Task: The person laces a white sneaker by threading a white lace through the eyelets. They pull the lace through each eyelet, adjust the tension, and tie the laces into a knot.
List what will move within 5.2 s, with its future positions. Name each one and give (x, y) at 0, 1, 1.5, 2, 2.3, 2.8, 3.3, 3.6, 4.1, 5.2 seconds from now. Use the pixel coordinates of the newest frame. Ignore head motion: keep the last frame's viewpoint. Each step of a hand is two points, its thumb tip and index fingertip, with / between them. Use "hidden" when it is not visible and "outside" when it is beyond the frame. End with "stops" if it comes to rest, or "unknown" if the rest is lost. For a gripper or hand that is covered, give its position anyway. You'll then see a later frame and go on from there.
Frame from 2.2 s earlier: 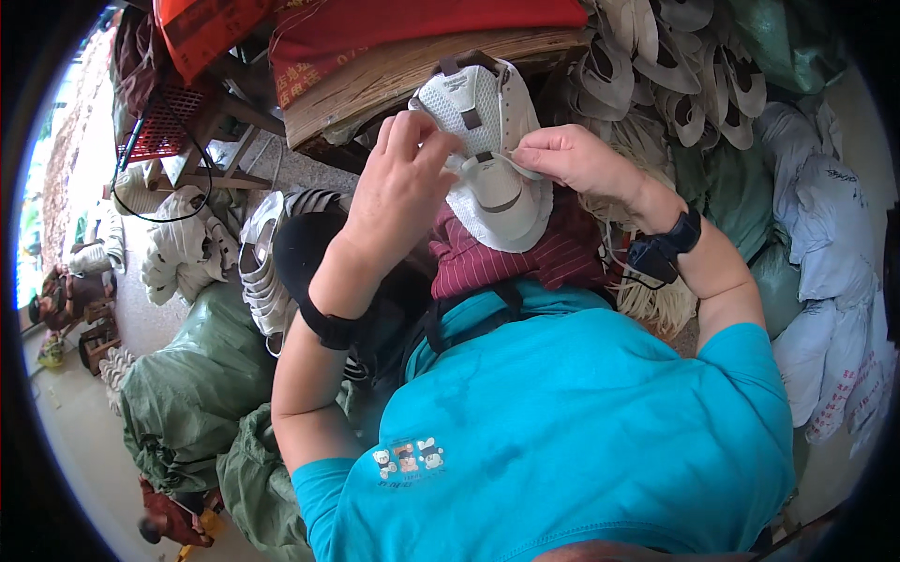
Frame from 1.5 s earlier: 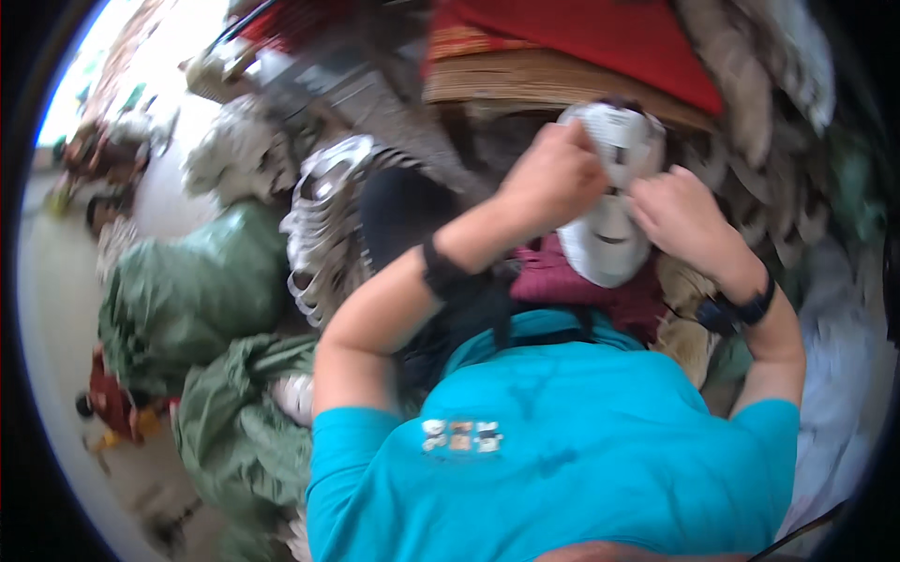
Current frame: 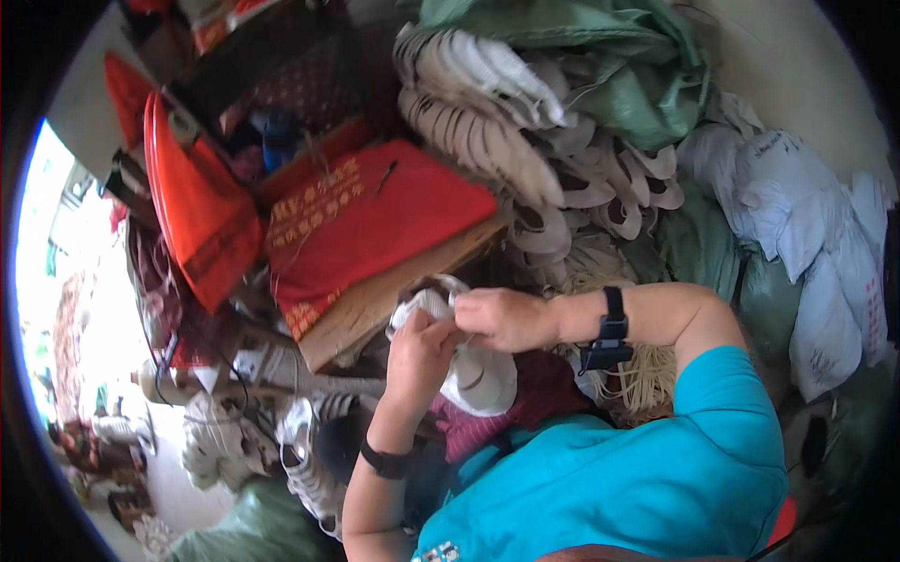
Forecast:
white sneaker: (467, 357) (459, 365) (452, 361) (431, 388) (431, 388) (449, 361) (453, 350) (436, 366) (449, 361) (449, 361)
white shoelace: (461, 337) (421, 332) (411, 363) (439, 341) (397, 334) (400, 307) (385, 304) (355, 323) (351, 341) (440, 350)
left hand: (458, 337)/(460, 326) (419, 335)/(395, 312) (476, 366)/(409, 325) (439, 391)/(461, 378) (388, 353)/(413, 343) (393, 320)/(418, 309) (374, 346)/(404, 328) (339, 345)/(369, 330) (336, 369)/(367, 356) (364, 367)/(380, 358)
right hand: (473, 347)/(471, 330) (432, 330)/(420, 331) (346, 223)/(333, 222) unknown

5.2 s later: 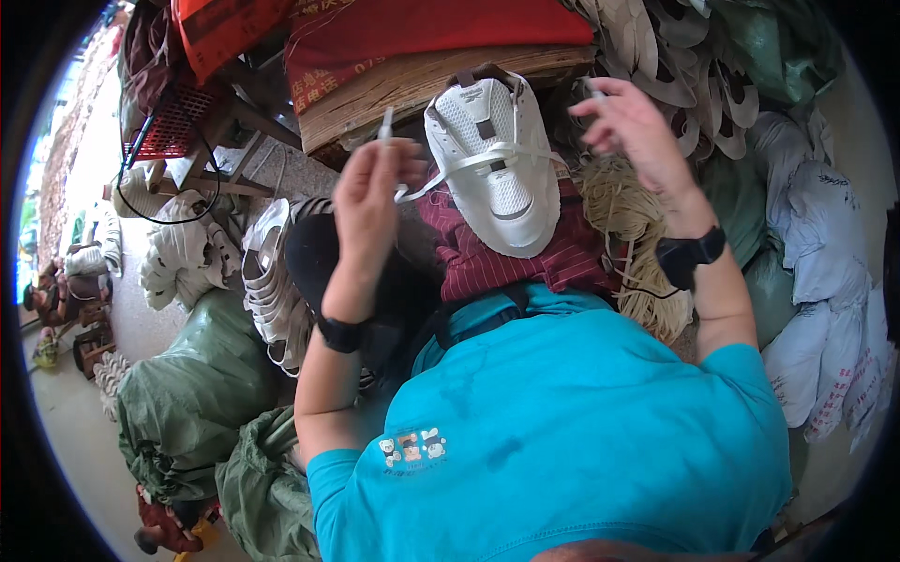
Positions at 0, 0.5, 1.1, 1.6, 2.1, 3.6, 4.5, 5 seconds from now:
white shoelace: (481, 156) (495, 163) (493, 164) (509, 161) (512, 158) (488, 149) stops
left hand: (381, 148)/(403, 144) (455, 170)/(468, 181) (461, 170)/(454, 169) (469, 163)/(457, 150) (495, 102)/(496, 127) (404, 171)/(394, 145) (465, 177)/(463, 169) (459, 171)/(451, 166)
right hand: (604, 98)/(595, 86) (532, 150)/(538, 168) (531, 152)/(541, 149) (538, 147)/(521, 120) (514, 138)/(530, 128) (581, 88)/(571, 67) (547, 185)/(544, 163) (537, 116)/(542, 114)

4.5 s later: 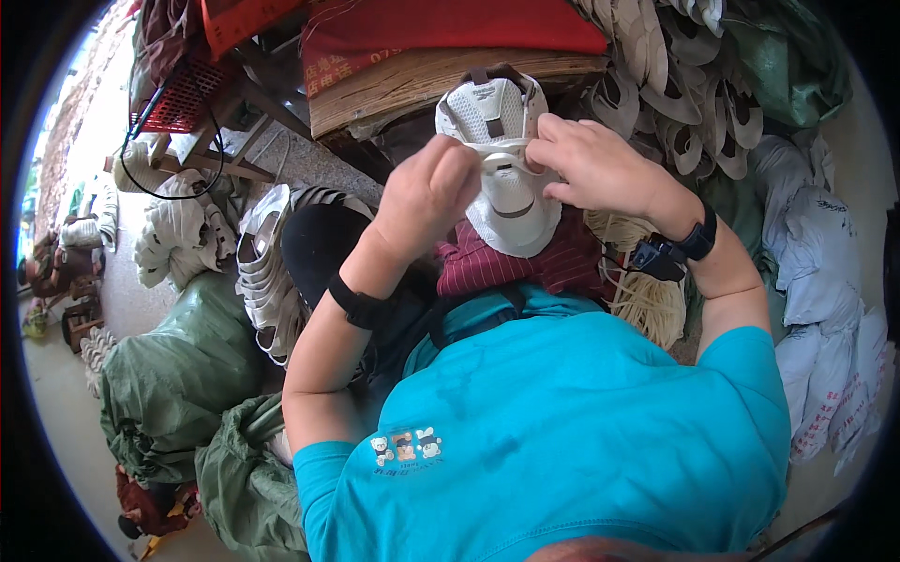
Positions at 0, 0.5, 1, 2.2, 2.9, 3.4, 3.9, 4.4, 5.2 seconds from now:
left hand: (471, 173)/(469, 164) (464, 168)/(457, 161) (471, 166)/(458, 158) (393, 167)/(385, 171) (227, 184)/(235, 168) (194, 220)/(203, 200) (434, 149)/(448, 149) (453, 156)/(455, 171) (452, 150)/(454, 134)
right hand: (550, 188)/(548, 166) (545, 119)/(550, 118) (547, 121)/(547, 113) (536, 133)/(532, 121) (586, 121)/(585, 123) (685, 126)/(680, 119) (549, 124)/(544, 128) (536, 141)/(543, 151) (548, 139)/(536, 114)

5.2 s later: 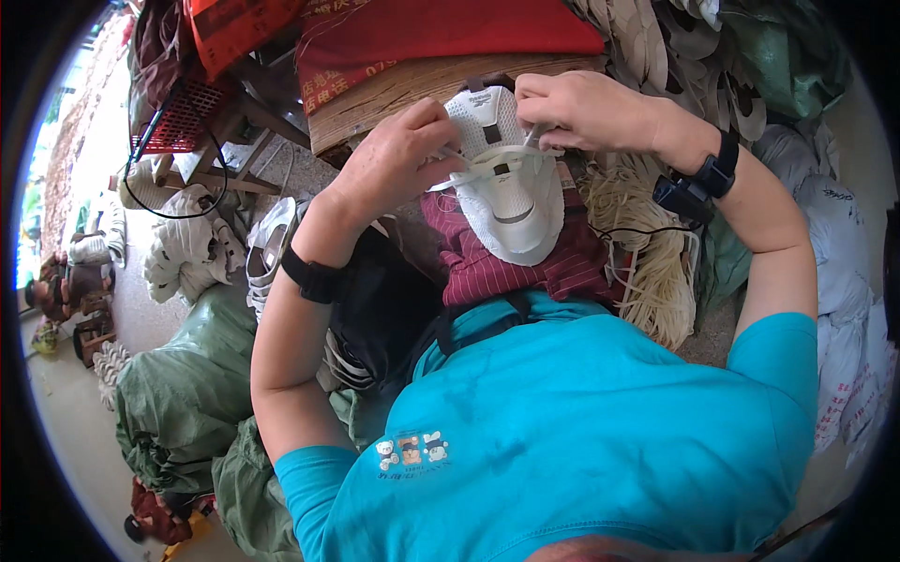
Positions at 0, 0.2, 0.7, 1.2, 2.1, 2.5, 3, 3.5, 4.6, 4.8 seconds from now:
white shoelace: (501, 157) (505, 157) (478, 172) (499, 154) (502, 155) (500, 153) (502, 151) (489, 156) (514, 162) (518, 160)
left hand: (452, 161)/(454, 145) (471, 156)/(457, 156) (443, 131)/(457, 142) (483, 159)/(482, 144) (481, 148)/(485, 141) (483, 148)/(474, 137) (480, 147)/(469, 137) (464, 154)/(457, 145) (475, 155)/(467, 155) (476, 149)/(474, 146)
right hand: (549, 145)/(535, 121) (537, 141)/(544, 133) (509, 170)/(513, 166) (526, 124)/(504, 110) (522, 140)/(521, 129) (510, 128)/(513, 114) (517, 131)/(510, 110) (494, 135)/(479, 125) (435, 288)/(425, 280) (450, 283)/(449, 274)

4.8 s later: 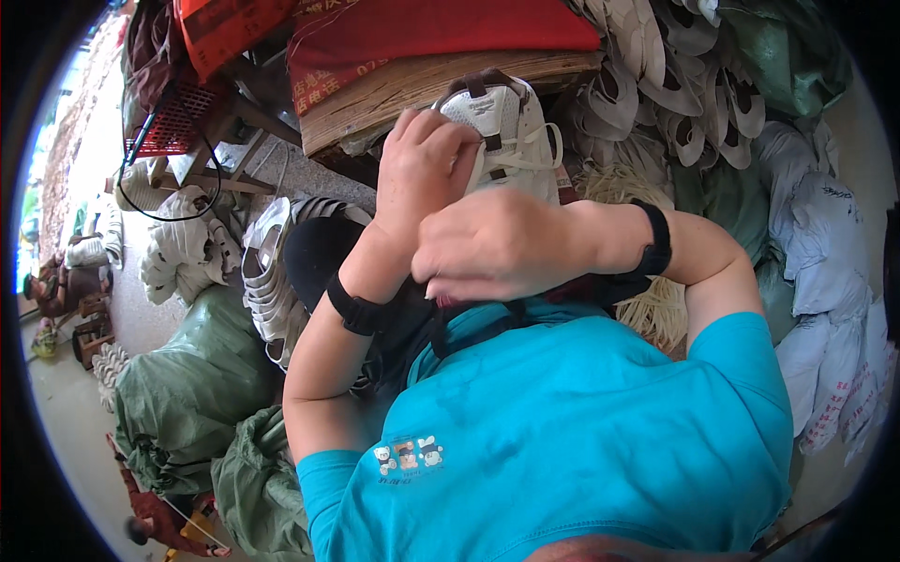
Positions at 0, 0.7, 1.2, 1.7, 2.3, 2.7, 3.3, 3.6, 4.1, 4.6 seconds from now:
white shoelace: (512, 160) (496, 157) (495, 158) (504, 154) (493, 142) (480, 151) (489, 144) (505, 139) (497, 151) (491, 157)
left hand: (469, 148)/(467, 145) (473, 137)/(461, 129) (476, 141)/(466, 135) (470, 161)/(459, 145) (293, 153)/(285, 151) (436, 186)/(444, 164) (437, 148)/(423, 151) (462, 168)/(450, 164) (463, 143)/(455, 131) (470, 192)/(461, 186)
right hand: (442, 287)/(441, 278) (517, 134)/(512, 121) (511, 139)/(507, 130) (549, 86)/(556, 82) (703, 37)/(703, 31) (524, 117)/(516, 100) (521, 106)/(517, 102) (613, 69)/(606, 61) (526, 126)/(522, 111) (510, 129)/(528, 133)

